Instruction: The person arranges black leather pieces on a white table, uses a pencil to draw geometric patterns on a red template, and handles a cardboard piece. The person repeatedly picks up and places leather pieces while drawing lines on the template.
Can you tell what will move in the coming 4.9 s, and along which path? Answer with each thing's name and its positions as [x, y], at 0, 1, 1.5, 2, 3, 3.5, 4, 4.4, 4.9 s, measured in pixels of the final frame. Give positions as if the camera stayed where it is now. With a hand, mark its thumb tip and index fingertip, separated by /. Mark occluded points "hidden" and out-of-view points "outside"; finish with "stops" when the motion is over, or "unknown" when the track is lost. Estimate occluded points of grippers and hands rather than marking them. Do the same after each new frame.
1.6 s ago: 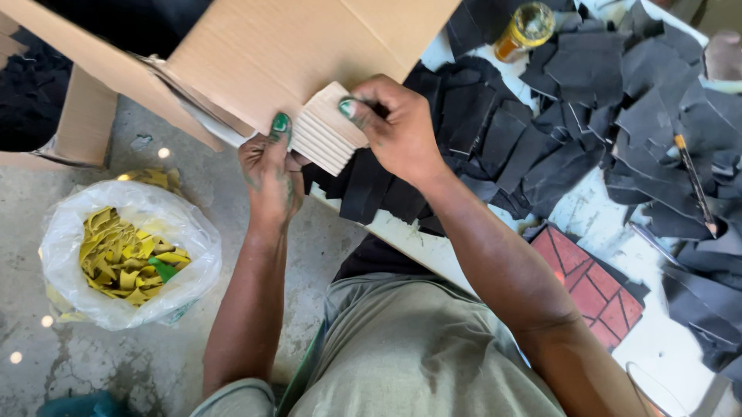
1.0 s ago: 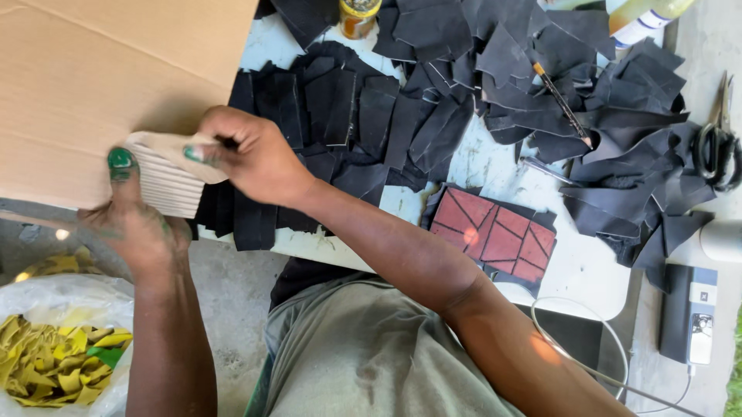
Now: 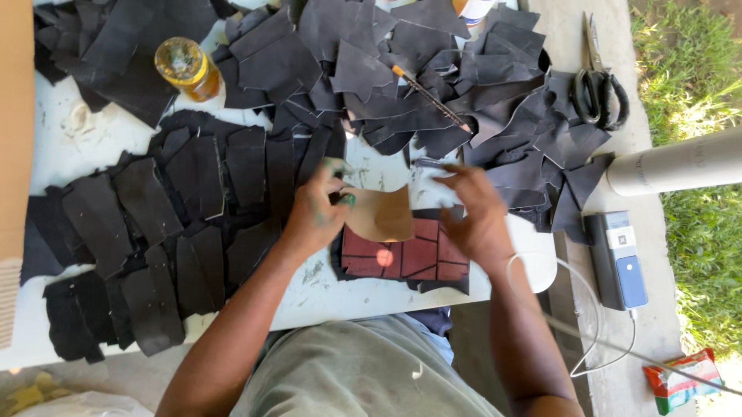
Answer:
small torn cardboard piece: [378, 214] [410, 185] [395, 184] [391, 193] [392, 189] [393, 191] [403, 183] [406, 184] [398, 194]
dark ballpoint pen: [436, 164] [479, 170] [434, 180] [429, 190] [431, 190] [433, 192] [527, 166] [513, 164] [492, 161]
black pencil with orange end: [432, 98] [432, 98] [432, 98] [432, 98] [432, 98] [432, 98] [432, 98] [431, 95] [456, 171]
left hand: [349, 198]/[348, 172] [401, 196]/[395, 162] [372, 196]/[376, 183] [368, 197]/[369, 186] [369, 197]/[369, 182] [369, 197]/[368, 185] [374, 197]/[385, 181] [379, 200]/[382, 178] [380, 201]/[382, 172]
right hand: [447, 208]/[438, 184] [456, 163]/[459, 153] [406, 182]/[419, 182] [401, 186]/[414, 186] [406, 185]/[420, 184] [410, 183]/[423, 184] [493, 181]/[503, 164] [445, 125]/[460, 102] [417, 180]/[424, 171]

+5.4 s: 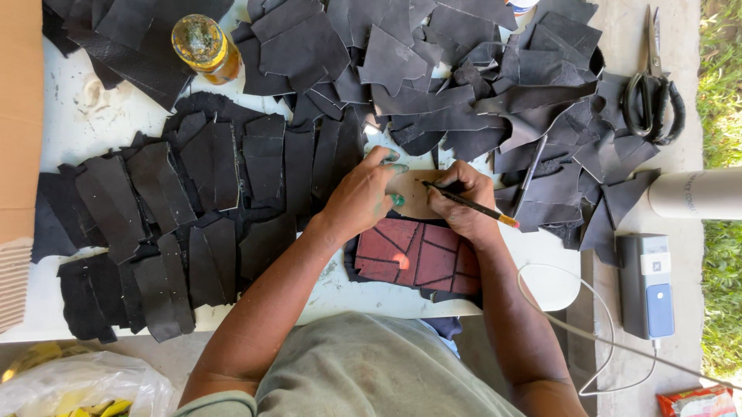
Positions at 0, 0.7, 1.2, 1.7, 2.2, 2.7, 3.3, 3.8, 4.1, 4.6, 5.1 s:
small torn cardboard piece: [414, 193] [416, 191] [416, 191] [417, 191] [422, 189] [420, 185] stops
black pencil with orange end: [471, 204] [474, 210] [476, 207] [481, 209] [508, 199] [473, 205] [445, 221] [483, 212] [477, 212] [465, 216] [477, 210]
right hand: [431, 189]/[444, 192] [440, 191]/[454, 193] [442, 190]/[457, 192] [446, 189]/[459, 192] [466, 181]/[478, 181] [424, 192]/[433, 191] [415, 203]/[431, 204] [437, 191]/[448, 196] [437, 197]/[449, 200] [431, 197]/[446, 200] [444, 188]/[456, 194]

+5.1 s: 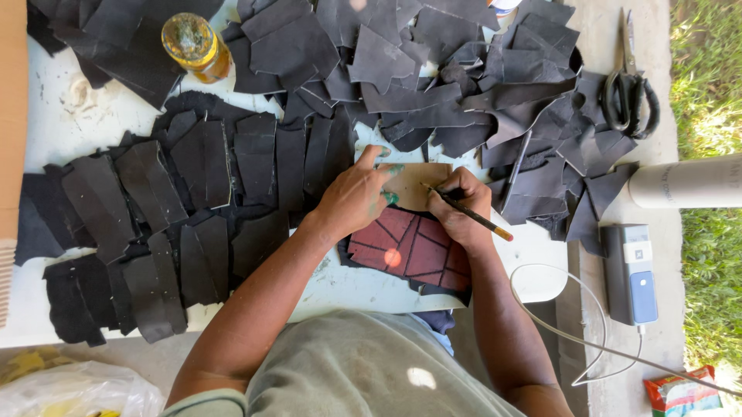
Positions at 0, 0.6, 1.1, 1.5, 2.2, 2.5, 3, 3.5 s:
small torn cardboard piece: [414, 185] [412, 185] [415, 187] [415, 185] [414, 187] [415, 187] [416, 185] [394, 184]
black pencil with orange end: [467, 211] [456, 208] [476, 214] [470, 213] [480, 208] [473, 214] [533, 195] [433, 136]
left hand: [382, 197]/[398, 167] [386, 198]/[398, 167] [384, 199]/[395, 170] [386, 199]/[394, 170] [386, 199]/[395, 168] [389, 200]/[394, 166] [383, 180]/[389, 161] [353, 175]/[358, 163]
right hand: [434, 191]/[446, 196] [420, 194]/[431, 196] [434, 191]/[447, 197] [435, 195]/[449, 199] [441, 190]/[454, 196] [442, 191]/[456, 196] [484, 184]/[500, 171] [437, 190]/[443, 160]

